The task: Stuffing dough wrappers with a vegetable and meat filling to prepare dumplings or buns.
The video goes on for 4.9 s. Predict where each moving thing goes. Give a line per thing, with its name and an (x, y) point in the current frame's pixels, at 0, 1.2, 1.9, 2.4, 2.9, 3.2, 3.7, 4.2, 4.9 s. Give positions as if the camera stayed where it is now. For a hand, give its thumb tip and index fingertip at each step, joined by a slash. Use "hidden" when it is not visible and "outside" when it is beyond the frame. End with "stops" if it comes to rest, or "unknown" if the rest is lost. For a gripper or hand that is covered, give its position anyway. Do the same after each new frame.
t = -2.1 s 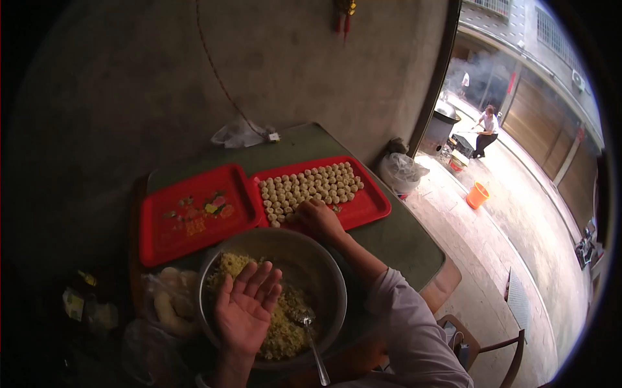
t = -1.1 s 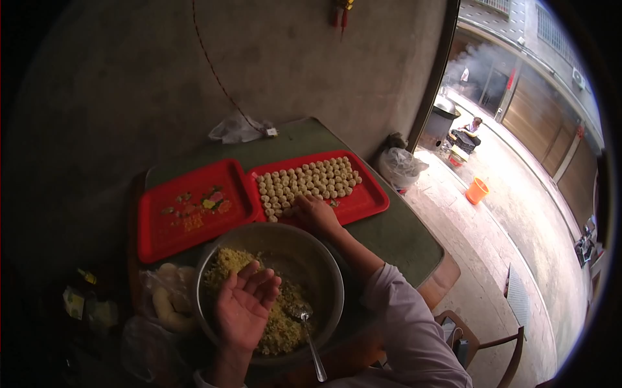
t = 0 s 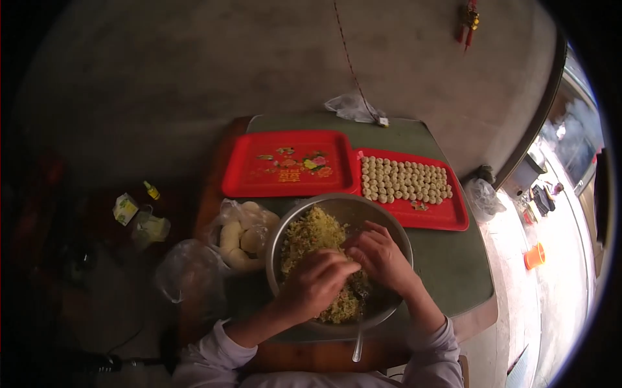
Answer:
small stack of dough wrappers: hidden hidden hidden (255, 247) (239, 240) (239, 241) (240, 240) (237, 240) (332, 262)
left hand: (336, 273)/(351, 266) (258, 259)/(259, 249) (260, 260)/(255, 248) (258, 253)/(252, 243) (231, 251)/(228, 237) (237, 245)/(232, 229) (243, 244)/(241, 232) (233, 231)/(228, 229) (309, 249)/(318, 244)
right hand: (354, 248)/(353, 244) (359, 247)/(361, 244) (356, 251)/(359, 250) (355, 253)/(358, 251) (355, 254)/(357, 251) (355, 255)/(356, 252) (354, 255)/(354, 250) (353, 255)/(353, 252) (336, 268)/(339, 261)

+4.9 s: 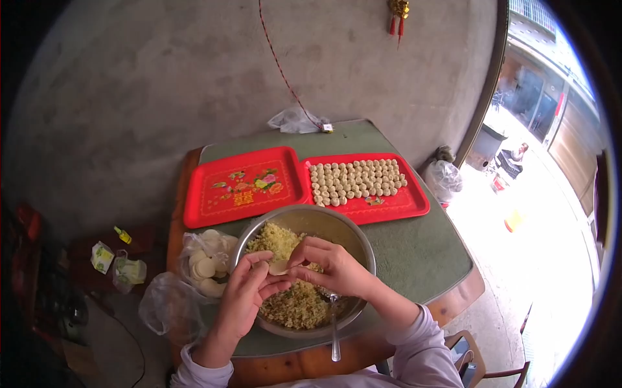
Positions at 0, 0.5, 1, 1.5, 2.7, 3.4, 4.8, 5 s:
single round dough wrapper: (278, 267) (280, 269) (279, 267) (300, 254) (291, 245) (296, 250) (297, 252) (298, 257)
small stack of dough wrappers: (278, 271) (282, 274) (278, 268) (219, 278) (204, 262) stops
left hand: (264, 263)/(273, 257) (266, 267)/(271, 257) (278, 275)/(275, 254) (218, 279)/(218, 259) (282, 249)/(288, 236) (286, 246)/(289, 244) (282, 246)/(287, 241) (289, 251)/(291, 250)
right hand: (294, 276)/(295, 269) (294, 273)/(293, 272) (295, 273)/(299, 266) (312, 242)/(314, 242) (312, 243)/(318, 236) (302, 255)/(307, 249) stops

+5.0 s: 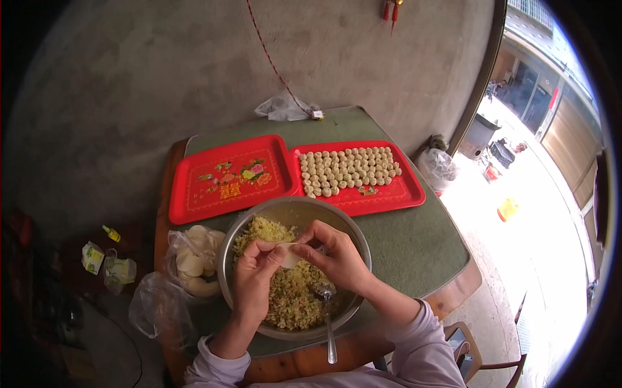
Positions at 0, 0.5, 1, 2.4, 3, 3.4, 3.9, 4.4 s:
single round dough wrapper: (289, 254) (287, 253) (287, 250) (284, 249) (285, 248) (286, 253) (284, 253) (236, 245)
left hand: (279, 249)/(281, 247) (281, 248)/(281, 248) (284, 248)/(284, 247) (273, 242)/(277, 241) (274, 242)/(279, 242) (280, 246)/(283, 248) (277, 245)/(279, 245) (227, 236)/(234, 238)
right hand: (295, 249)/(301, 243) (294, 252)/(299, 244) (292, 254)/(296, 248) (295, 248)/(298, 246) (294, 250)/(298, 245) (294, 249)/(298, 245) (294, 252)/(297, 245) (336, 333)/(315, 306)

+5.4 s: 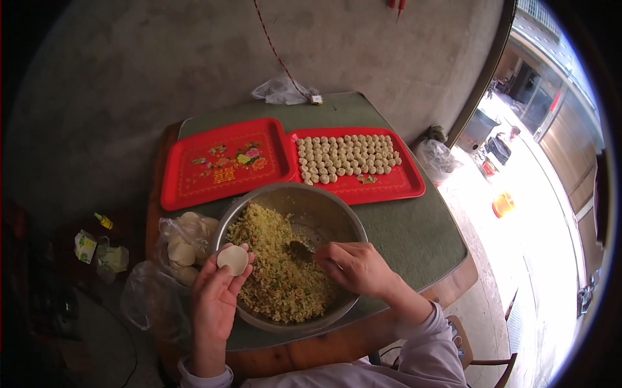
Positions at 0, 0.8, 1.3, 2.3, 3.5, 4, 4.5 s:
metal spoon: (326, 259) (353, 233) (329, 275) (328, 279) (332, 278) (349, 265) (323, 313)
single round dough wrapper: (232, 260) (262, 263) (278, 266) stops
left hand: (226, 267)/(232, 246) (253, 269)/(260, 247) (264, 258)/(281, 253) (273, 276)/(287, 258) (276, 275)/(286, 258) (280, 276)/(288, 257) (274, 276)/(282, 254)
right hand: (324, 266)/(324, 259) (379, 218)/(363, 227) (342, 285)/(341, 278) (343, 302)/(339, 290) (350, 304)/(351, 292) (368, 277)/(370, 272) (340, 336)/(328, 328)

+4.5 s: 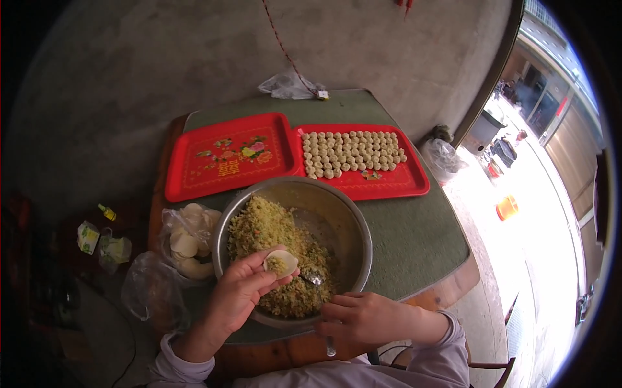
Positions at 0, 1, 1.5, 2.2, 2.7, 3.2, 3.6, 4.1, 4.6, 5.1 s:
single round dough wrapper: (280, 264) (298, 275) (298, 276) (300, 274) (301, 271) (297, 272) (297, 274) (293, 269) (284, 263) (282, 267)
left hand: (274, 271)/(282, 249) (290, 274)/(304, 259) (288, 269)/(304, 261) (293, 266)/(306, 256) (293, 268)/(305, 257) (292, 271)/(301, 256) (291, 270)/(302, 257) (286, 266)/(298, 256) (274, 258)/(285, 249) (276, 257)/(284, 257)
right hand: (338, 333)/(327, 324) (315, 277)/(302, 262) (309, 279)/(300, 265) (314, 273)/(307, 262) (316, 271)/(312, 260) (309, 272)/(304, 263) (307, 274)/(298, 263) (317, 261)/(310, 253) (298, 256)/(298, 249) (293, 269)/(295, 261)

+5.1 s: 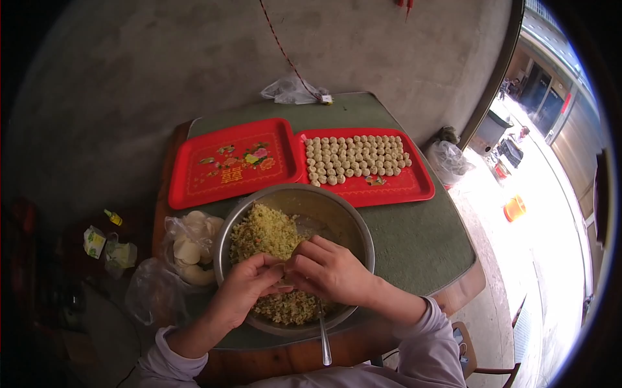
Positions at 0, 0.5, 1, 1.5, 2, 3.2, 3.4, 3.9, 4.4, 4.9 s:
left hand: (279, 265)/(288, 265) (283, 269)/(293, 269) (283, 269)/(296, 270) (286, 272)/(298, 271) (283, 268)/(296, 269) (283, 269)/(295, 262) (282, 268)/(292, 262) (281, 267)/(293, 257) (281, 268)/(290, 261) (283, 270)/(292, 263)
right hand: (296, 277)/(297, 269) (297, 277)/(301, 268) (300, 278)/(300, 271) (300, 274)/(302, 267) (299, 276)/(301, 268) (299, 278)/(302, 272) (300, 271)/(303, 262) (301, 267)/(305, 259) (302, 275)/(296, 265) (300, 275)/(304, 267)

